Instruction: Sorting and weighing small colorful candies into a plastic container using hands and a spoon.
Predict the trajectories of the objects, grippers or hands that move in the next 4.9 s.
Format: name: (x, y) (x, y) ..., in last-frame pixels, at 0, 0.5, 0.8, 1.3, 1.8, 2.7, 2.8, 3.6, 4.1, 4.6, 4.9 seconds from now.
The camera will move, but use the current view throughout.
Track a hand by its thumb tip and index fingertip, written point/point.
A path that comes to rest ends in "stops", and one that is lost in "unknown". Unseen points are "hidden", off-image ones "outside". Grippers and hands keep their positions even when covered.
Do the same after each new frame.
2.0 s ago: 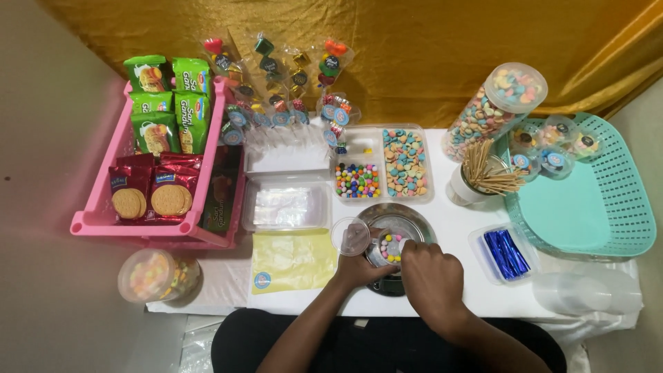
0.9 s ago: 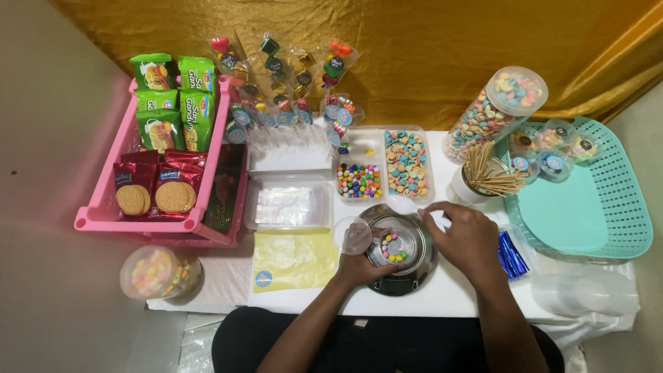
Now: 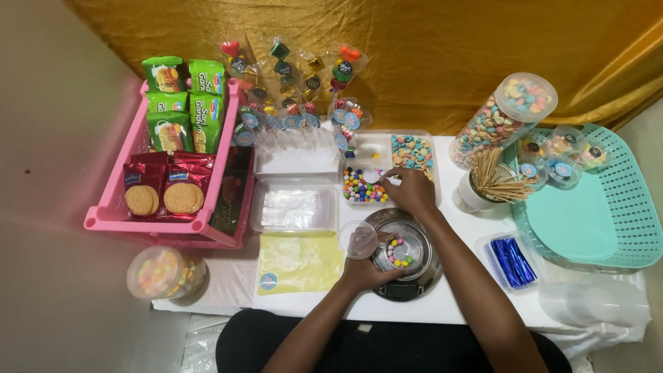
white plastic spoon: (382, 178) (386, 181) (398, 186) (427, 246) (429, 261) (420, 259) (425, 255) (416, 252) (416, 257) (426, 256) (424, 256)
right hand: (382, 181)/(384, 180) (387, 183)/(388, 179) (398, 188)/(398, 184) (432, 250)/(432, 243) (431, 263)/(439, 264) (423, 267)/(427, 262) (431, 261)/(436, 255) (427, 261)/(428, 269) (420, 267)/(422, 260) (433, 266)/(437, 261) (432, 265)/(431, 257)

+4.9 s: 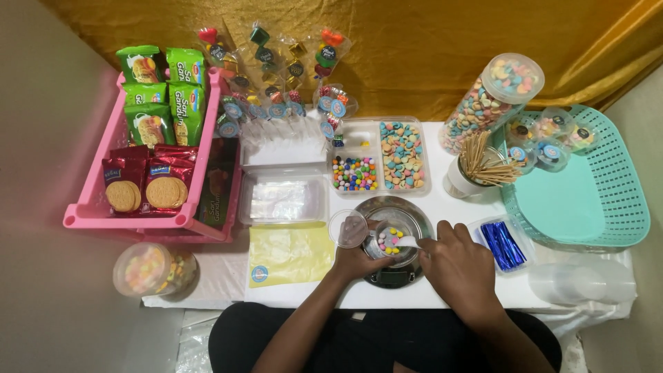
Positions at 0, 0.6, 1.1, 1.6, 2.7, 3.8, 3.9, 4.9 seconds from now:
white plastic spoon: (415, 243) (413, 242) (418, 244) (410, 244) (378, 172) (423, 227) (426, 234) (420, 247)
right hand: (423, 252)/(422, 244) (419, 250)/(418, 240) (420, 250)/(427, 244) (414, 249)/(421, 242) (382, 171)/(386, 172) (432, 226)/(431, 234) (433, 233)/(435, 240) (425, 247)/(434, 246)

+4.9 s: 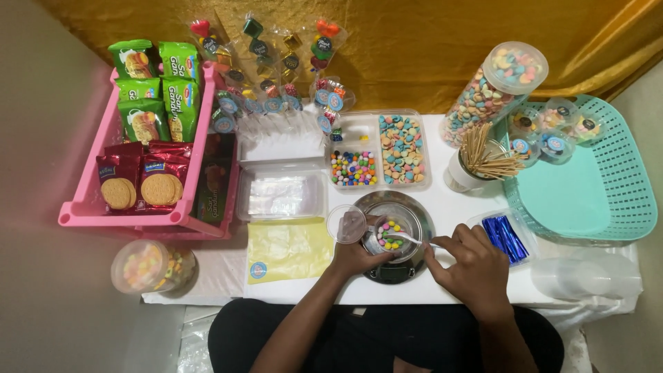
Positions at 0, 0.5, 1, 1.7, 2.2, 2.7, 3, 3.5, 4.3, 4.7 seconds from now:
white plastic spoon: (420, 242) (416, 243) (419, 201) (375, 170) (379, 170) (420, 215) (426, 233) (428, 242) (420, 244) (412, 241)
right hand: (425, 242)/(434, 242) (422, 243)/(430, 245) (427, 204)/(431, 205) (379, 172)/(384, 171) (384, 171)/(387, 170) (430, 217)/(431, 217) (436, 237)/(440, 238) (436, 247)/(441, 244) (426, 250)/(430, 243) (421, 249)/(420, 239)

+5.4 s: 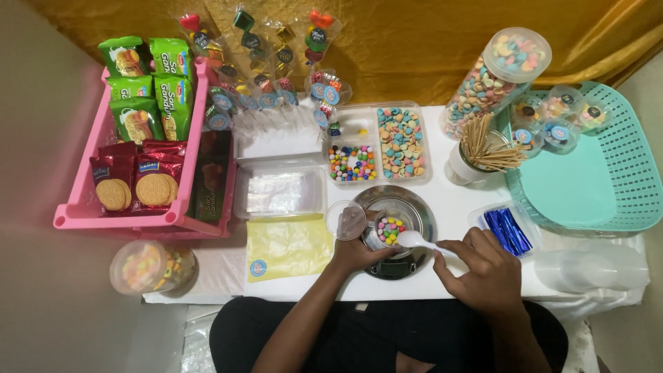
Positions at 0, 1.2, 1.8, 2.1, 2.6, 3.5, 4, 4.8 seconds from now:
white plastic spoon: (430, 246) (421, 240) (416, 239) (414, 194) (375, 162) (386, 162) (429, 214) (423, 231)
right hand: (438, 251)/(440, 243) (431, 247)/(436, 242) (427, 242)/(429, 240) (422, 194)/(427, 196) (384, 161)/(386, 162) (396, 158)/(393, 161) (440, 211)/(439, 215) (436, 224)/(455, 256)

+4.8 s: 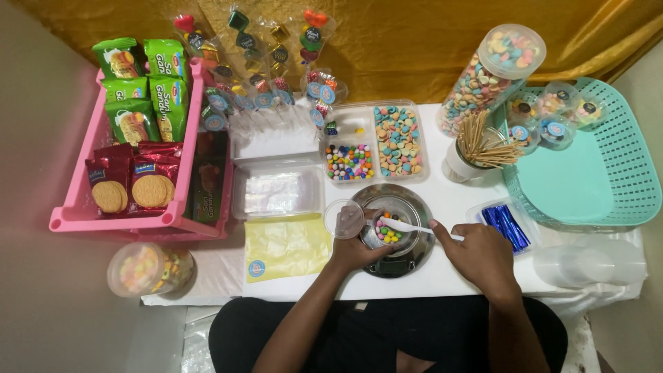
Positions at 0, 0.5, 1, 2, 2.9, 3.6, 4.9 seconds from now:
white plastic spoon: (422, 229) (420, 235) (412, 188) (370, 163) (425, 216) (416, 242) (416, 242)
right hand: (435, 222)/(454, 254) (427, 227)/(448, 251) (424, 188)/(432, 207) (378, 164)/(387, 164) (438, 215)/(452, 235) (420, 244)/(437, 248) (431, 248)/(448, 261)

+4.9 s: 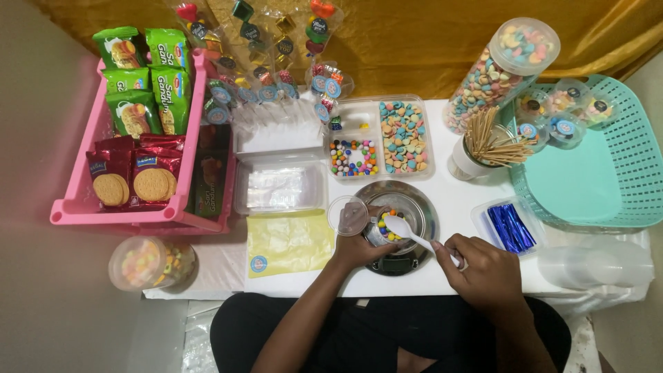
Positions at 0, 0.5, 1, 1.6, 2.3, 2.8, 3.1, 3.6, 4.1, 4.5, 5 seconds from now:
white plastic spoon: (421, 240) (428, 238) (418, 240) (422, 239) (422, 237) (436, 217) (400, 169) (370, 158) (379, 156) (414, 184) (423, 229)
right hand: (437, 246)/(453, 260) (446, 242)/(459, 255) (432, 244)/(445, 254) (440, 241)/(455, 254) (437, 243)/(455, 253) (467, 220)/(466, 226) (408, 174)/(414, 178) (374, 162)/(383, 171) (391, 158)/(393, 159) (428, 186)/(425, 190) (440, 231)/(442, 232)

